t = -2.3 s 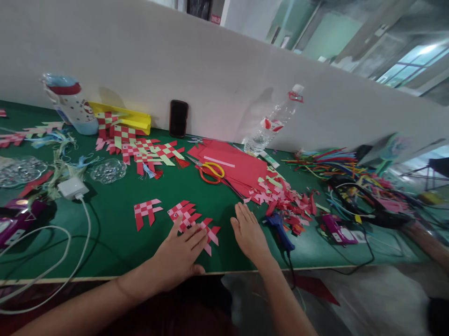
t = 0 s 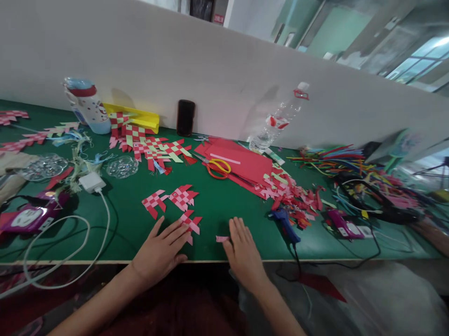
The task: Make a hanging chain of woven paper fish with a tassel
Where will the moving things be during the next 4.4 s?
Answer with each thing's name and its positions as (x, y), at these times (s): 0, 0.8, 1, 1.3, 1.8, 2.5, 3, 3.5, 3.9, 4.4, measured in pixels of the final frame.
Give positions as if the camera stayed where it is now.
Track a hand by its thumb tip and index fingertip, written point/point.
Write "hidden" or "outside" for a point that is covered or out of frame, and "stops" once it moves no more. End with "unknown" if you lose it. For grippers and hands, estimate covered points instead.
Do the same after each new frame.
red and pink woven paper fish: (154, 202) (154, 202) (154, 202) (154, 202) (154, 202) (156, 197) (153, 194) (160, 196) (170, 198) (173, 202)
red and pink woven paper fish: (182, 199) (182, 199) (182, 199) (182, 199) (182, 199) (182, 199) (179, 197) (203, 213) (207, 217) (206, 217)
red and pink woven paper fish: (178, 194) (178, 194) (178, 194) (178, 194) (178, 194) (178, 194) (175, 193) (196, 213) (201, 216) (200, 215)
red and pink woven paper fish: (189, 225) (181, 224) (184, 225) (189, 225) (209, 221) (241, 207) (248, 208) stops
left hand: (187, 253)/(193, 235) (179, 252)/(184, 235) (182, 254)/(188, 237) (185, 254)/(193, 238) (186, 230)/(185, 233) (155, 199)/(151, 194) (153, 195)/(150, 184) (163, 198)/(160, 186) (184, 222)/(191, 214) (166, 225)/(171, 211)
right hand: (226, 238)/(229, 218) (221, 244)/(224, 220) (210, 243)/(220, 217) (228, 229)/(224, 232) (288, 193)/(287, 191) (227, 214)/(227, 215) (181, 194)/(184, 180) (211, 205)/(208, 199) (221, 204)/(219, 202) (210, 227)/(211, 211)

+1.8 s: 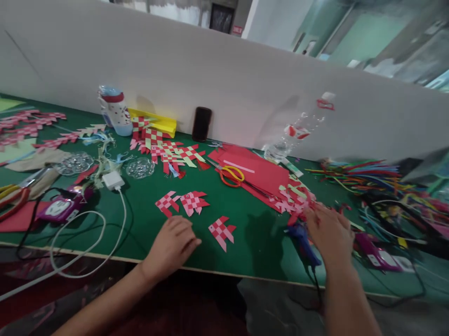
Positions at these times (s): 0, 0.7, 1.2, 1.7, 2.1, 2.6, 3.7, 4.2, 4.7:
red and pink woven paper fish: (167, 203) (170, 201) (167, 197) (175, 200) (184, 203) (186, 207) (186, 210) (182, 211) (180, 210)
red and pink woven paper fish: (193, 203) (193, 203) (191, 203) (215, 222) (220, 226) (218, 227) (205, 233) (207, 235) (190, 226)
red and pink woven paper fish: (189, 199) (189, 199) (188, 198) (208, 220) (213, 224) (213, 223) (219, 215) (216, 218) (216, 218)
red and pink woven paper fish: (221, 231) (255, 220) (262, 222) stops
left hand: (197, 237)/(195, 240) (168, 202)/(165, 197) (167, 199)/(164, 187) (176, 202)/(175, 190) (196, 228)/(203, 222) (177, 229)/(183, 216) (171, 228)/(179, 222) (177, 232)/(182, 223) (175, 240)/(181, 225)
right hand: (309, 210)/(307, 208) (240, 225)/(239, 226) (194, 200)/(198, 186) (224, 214)/(221, 208) (234, 214)/(232, 212) (221, 237)/(223, 220) (212, 241)/(205, 232) (213, 233)/(210, 223) (199, 221)/(195, 224)

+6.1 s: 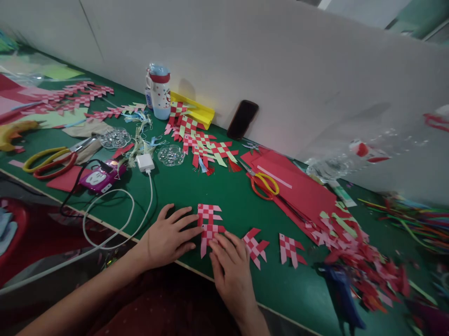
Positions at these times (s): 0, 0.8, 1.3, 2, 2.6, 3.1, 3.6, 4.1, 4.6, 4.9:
red and pink woven paper fish: (210, 235) (219, 245) (220, 246) (219, 242) (211, 233) (216, 237) (215, 237) (216, 239) stops
left hand: (195, 243)/(203, 230) (192, 240)/(202, 226) (202, 247)/(206, 233) (200, 244)/(204, 227) (198, 244)/(203, 228) (204, 243)/(208, 230) (206, 247)/(210, 234) (203, 243)/(211, 234) (197, 230)/(185, 240) (196, 235)/(182, 248)
right hand: (216, 252)/(209, 242) (221, 254)/(215, 245) (226, 241)/(224, 236) (227, 232)/(220, 232) (218, 223)/(213, 224) (221, 227)/(217, 227) (220, 227)/(217, 227) (224, 228)/(218, 224) (304, 253)/(298, 245) (303, 258)/(292, 253)

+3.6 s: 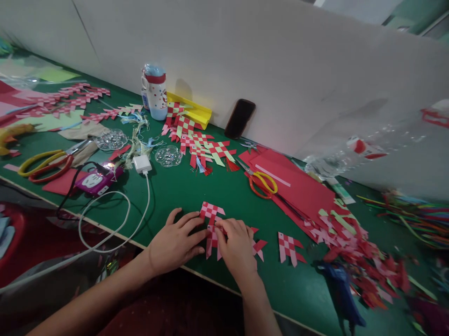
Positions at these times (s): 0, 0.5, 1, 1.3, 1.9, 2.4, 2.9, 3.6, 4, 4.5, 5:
red and pink woven paper fish: (210, 212) (212, 214) (211, 216) (211, 216) (211, 216) (211, 214) (213, 214) (213, 217) (214, 216) (200, 210) (200, 211)
red and pink woven paper fish: (214, 237) (215, 239) (218, 240) (218, 240) (218, 240) (215, 240) (226, 243) (218, 237) (218, 238) (224, 239) (222, 241)
red and pink woven paper fish: (289, 246) (289, 246) (289, 246) (289, 246) (270, 231) stops
left hand: (205, 248)/(209, 235) (202, 243)/(210, 234) (195, 231)/(183, 241) (194, 236)/(181, 250) (188, 231)/(199, 232) (195, 233)/(205, 224) (204, 246)/(212, 230) (203, 248)/(210, 234) (204, 251)/(211, 234) (191, 239)/(198, 225) (186, 242)/(194, 229)
right hand: (219, 227)/(216, 227) (223, 228)/(217, 224) (303, 252)/(297, 244) (302, 257)/(291, 253) (267, 249)/(267, 234) (222, 237)/(220, 230) (236, 242)/(235, 237) (228, 233)/(223, 227) (227, 234)/(222, 228) (234, 234)/(230, 231) (231, 234)/(227, 230)

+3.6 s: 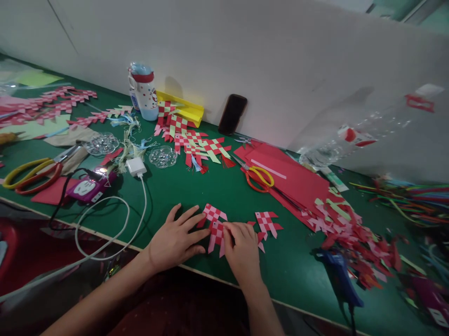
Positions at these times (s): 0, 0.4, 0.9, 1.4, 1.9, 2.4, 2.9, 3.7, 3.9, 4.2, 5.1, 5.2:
red and pink woven paper fish: (212, 215) (213, 214) (198, 209) (198, 210) (201, 208) (200, 208) (199, 208) (203, 209) (202, 209) (200, 209) (196, 210) (196, 210)
red and pink woven paper fish: (218, 234) (218, 235) (223, 236) (222, 238) (222, 238) (211, 235) (205, 228) (208, 229) (206, 228) (203, 231) stops
left hand: (204, 247)/(210, 232) (205, 249)/(211, 231) (192, 239)/(197, 224) (186, 242)/(194, 228) (190, 250)/(198, 222) (191, 247)/(197, 224) (193, 248)/(198, 223) (198, 244)/(204, 220) (192, 236)/(198, 218) (186, 241)/(193, 224) (188, 241)/(193, 224) (190, 243)/(194, 224)
right hand: (228, 229)/(223, 224) (227, 230)/(222, 224) (234, 230)/(230, 227) (231, 230)/(226, 226) (230, 231)/(225, 226) (220, 224)/(216, 220) (214, 219)/(210, 217) (223, 239)/(216, 229) (206, 247)/(202, 236) (200, 252)/(199, 239) (199, 248)/(198, 238) (199, 248)/(198, 237)

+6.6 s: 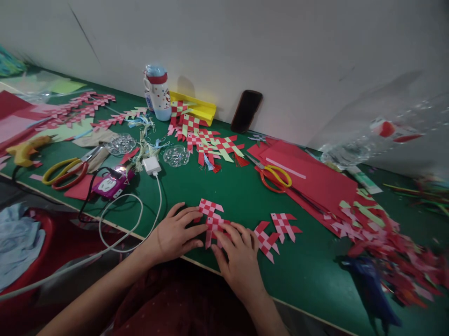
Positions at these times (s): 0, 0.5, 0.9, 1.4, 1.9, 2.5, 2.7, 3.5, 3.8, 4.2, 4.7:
red and pink woven paper fish: (209, 209) (209, 209) (209, 209) (209, 209) (209, 209) (209, 208) (209, 208) (210, 198) stops
red and pink woven paper fish: (214, 228) (214, 227) (214, 227) (214, 226) (214, 226) (221, 212) stops
red and pink woven paper fish: (265, 240) (265, 240) (265, 240) (265, 240) (265, 240) (261, 237) (262, 237) (265, 241) (264, 241) (263, 239) (245, 253)
left hand: (201, 241)/(208, 228) (202, 242)/(208, 228) (202, 242)/(208, 227) (203, 243)/(208, 227) (203, 242)/(209, 227) (203, 241)/(208, 227) (203, 240)/(209, 226) (190, 214)/(192, 210) (199, 231)/(184, 246) (199, 237)/(185, 250) (203, 244)/(199, 241)
right hand: (216, 243)/(214, 233) (216, 242)/(214, 232) (216, 242)/(214, 232) (214, 243)/(213, 232) (217, 244)/(215, 233) (269, 249)/(265, 239) (268, 251)/(264, 242) (286, 247)/(277, 235) (318, 262)/(307, 250) (270, 250)/(267, 237) (250, 261)/(244, 245)

